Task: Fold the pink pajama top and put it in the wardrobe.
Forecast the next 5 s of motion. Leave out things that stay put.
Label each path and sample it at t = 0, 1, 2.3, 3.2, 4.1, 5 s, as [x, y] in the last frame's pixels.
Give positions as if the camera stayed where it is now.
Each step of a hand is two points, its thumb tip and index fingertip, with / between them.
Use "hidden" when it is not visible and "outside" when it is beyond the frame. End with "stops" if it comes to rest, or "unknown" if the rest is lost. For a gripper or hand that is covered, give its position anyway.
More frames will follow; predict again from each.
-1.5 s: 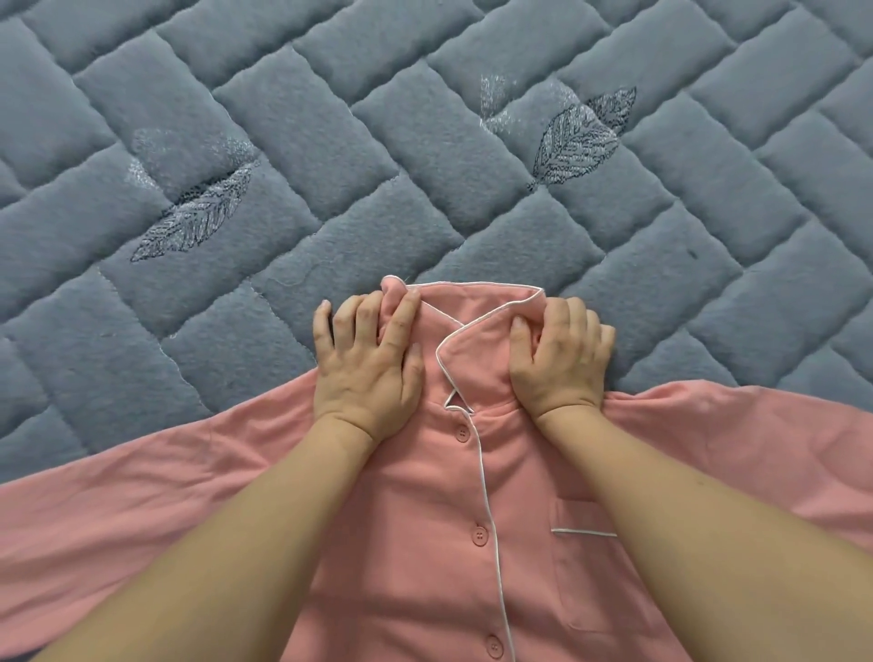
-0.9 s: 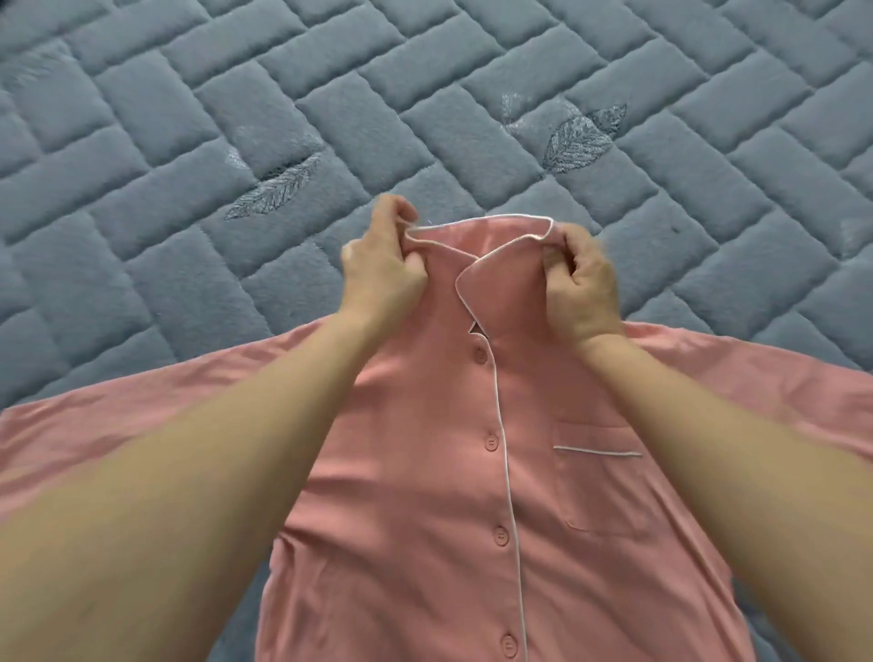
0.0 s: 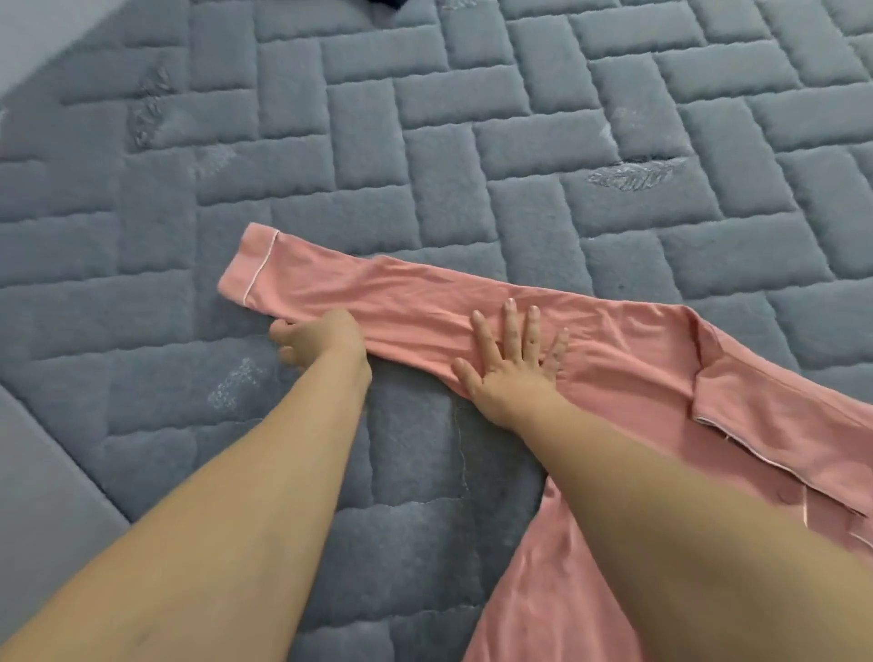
pink pajama top: [655, 423] [802, 605] [817, 610] [768, 600] [725, 573] [733, 652]
left hand: [331, 320]/[289, 321] [816, 419]/[850, 368] outside outside/[764, 365] [633, 388]/[618, 369] outside
right hand: [458, 359]/[476, 312] outside outside [857, 584]/[862, 539] [754, 456]/[797, 424] outside

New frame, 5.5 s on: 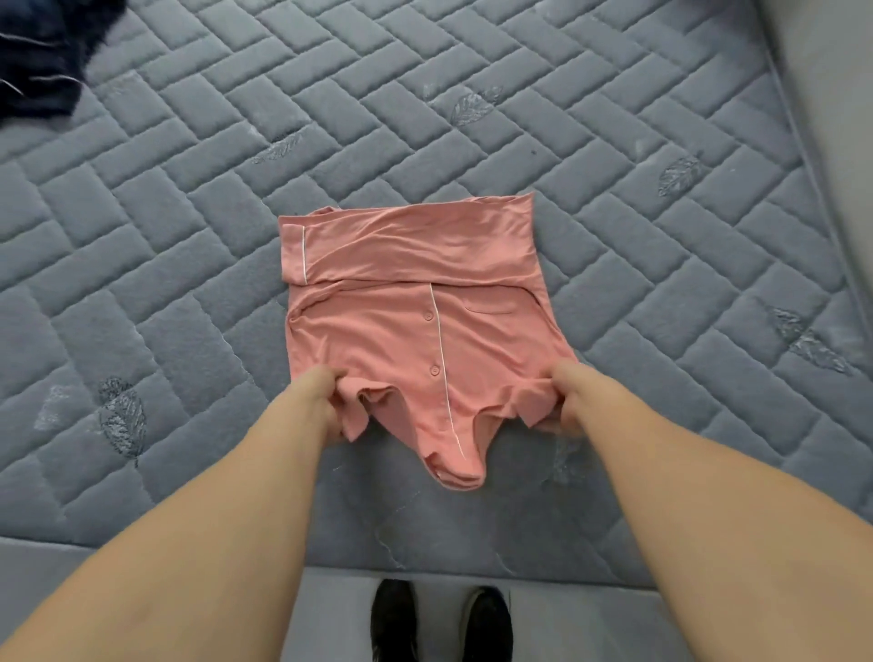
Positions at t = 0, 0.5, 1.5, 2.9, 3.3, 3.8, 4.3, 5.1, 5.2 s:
pink pajama top: [430, 328] [418, 276] [410, 265] [150, 169] [317, 269] [299, 264] [309, 272] [305, 272] [300, 261]
left hand: [355, 377]/[357, 378] [284, 256]/[297, 248] [297, 261]/[287, 277] [228, 214]/[232, 211] [381, 324]/[384, 320] [223, 280]/[219, 278] [237, 296]/[221, 284] [226, 270]/[209, 271] [247, 237]/[218, 240]
right hand: [534, 382]/[525, 388] [576, 243]/[574, 228] [436, 213]/[444, 188] [263, 130]/[245, 128] [409, 229]/[405, 238] [300, 186]/[297, 185] [301, 200]/[316, 202] [300, 197]/[318, 190] [301, 204]/[327, 179]

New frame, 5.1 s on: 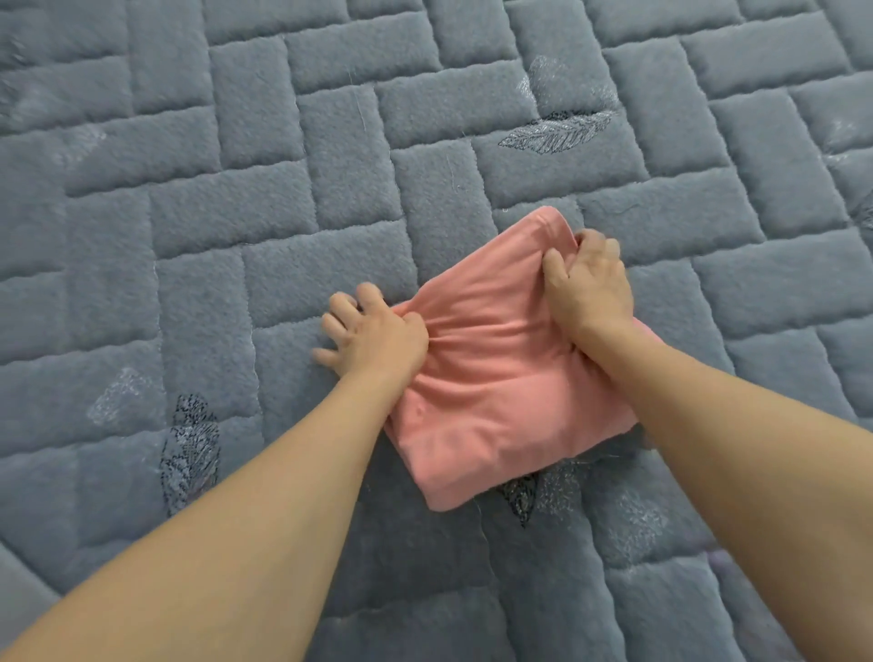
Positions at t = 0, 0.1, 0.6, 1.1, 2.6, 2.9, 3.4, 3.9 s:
pink pajama top: [505, 369] [513, 362] [503, 361] [203, 277] hidden hidden hidden hidden
left hand: [400, 317]/[375, 302] [468, 322]/[417, 291] [409, 356]/[341, 355] outside unknown
right hand: [554, 250]/[578, 239] [554, 268]/[608, 236] [523, 296]/[550, 293] [181, 289]/[211, 199] unknown

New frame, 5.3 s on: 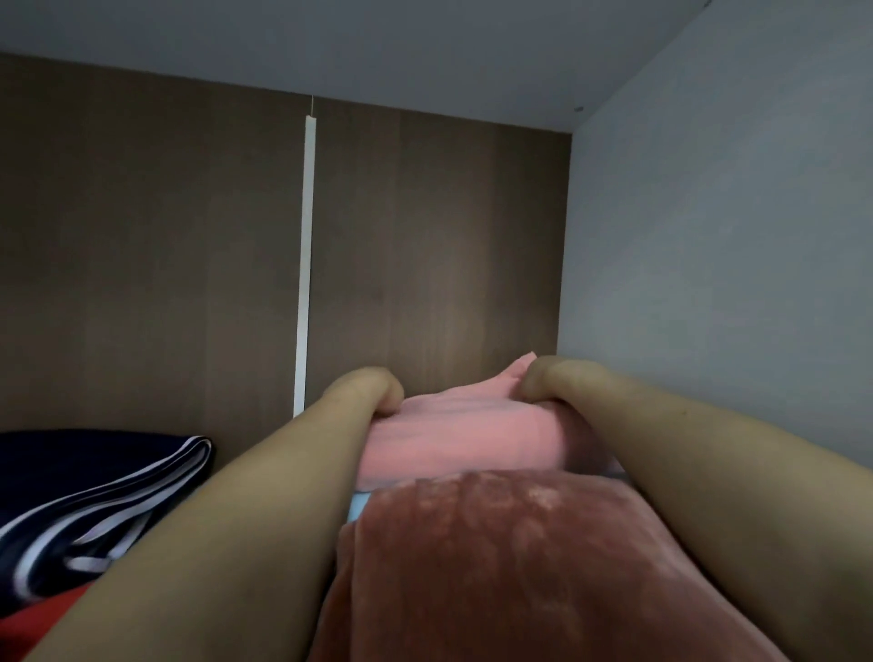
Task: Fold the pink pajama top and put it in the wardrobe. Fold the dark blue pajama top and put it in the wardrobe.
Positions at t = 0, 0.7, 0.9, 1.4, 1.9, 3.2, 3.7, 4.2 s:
left hand: [383, 402]/[374, 413] [431, 273]/[414, 234] [444, 278]/[430, 233] [377, 257]/[341, 152] unknown
right hand: [512, 401]/[526, 388] [572, 270]/[591, 232] [581, 277]/[604, 222] outside unknown

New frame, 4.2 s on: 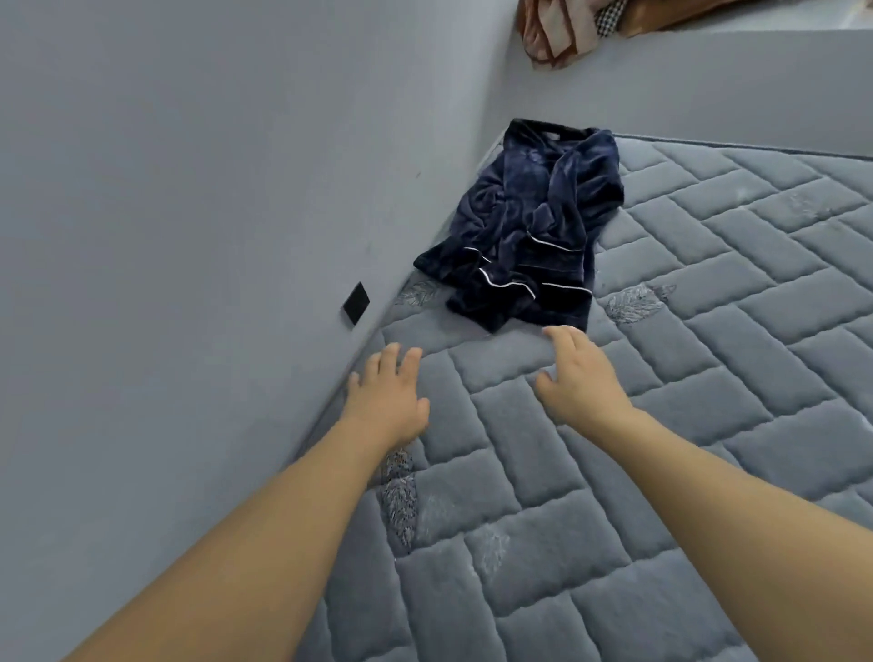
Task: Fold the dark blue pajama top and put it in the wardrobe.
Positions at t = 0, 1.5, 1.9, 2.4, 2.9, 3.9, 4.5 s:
dark blue pajama top: [535, 225] [540, 286] [678, 443] outside outside outside outside
left hand: [424, 394]/[414, 344] [521, 376]/[522, 360] [666, 583]/[668, 560] outside outside outside outside
right hand: [547, 372]/[550, 329] [589, 377]/[602, 376] [766, 590]/[777, 584] outside outside outside outside

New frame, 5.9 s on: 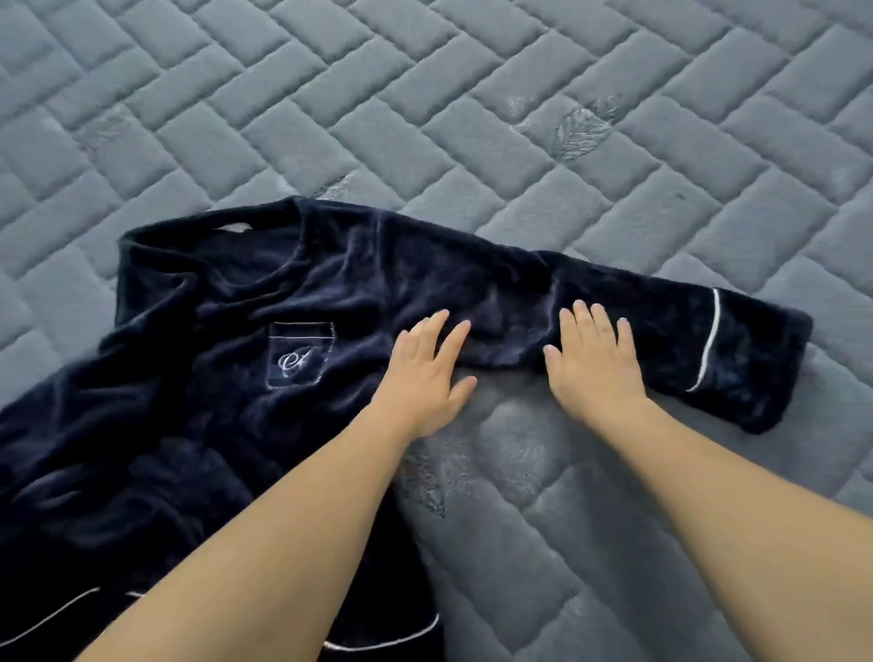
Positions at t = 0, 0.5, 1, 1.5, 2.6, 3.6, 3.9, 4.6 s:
dark blue pajama top: [232, 416] [219, 423] [83, 383] [65, 322] [141, 319] [244, 311] [242, 305] [234, 300]
left hand: [474, 378]/[460, 319] [1, 429]/outside outside outside outside [152, 179]/[154, 189] [152, 177]/[146, 181] [242, 284]/[212, 252]
right hand: [552, 345]/[570, 305] [109, 367]/[135, 337] outside/[44, 294] outside [18, 305]/[35, 267] [306, 162]/[323, 162] [308, 164]/[324, 163] [268, 186]/[281, 154]

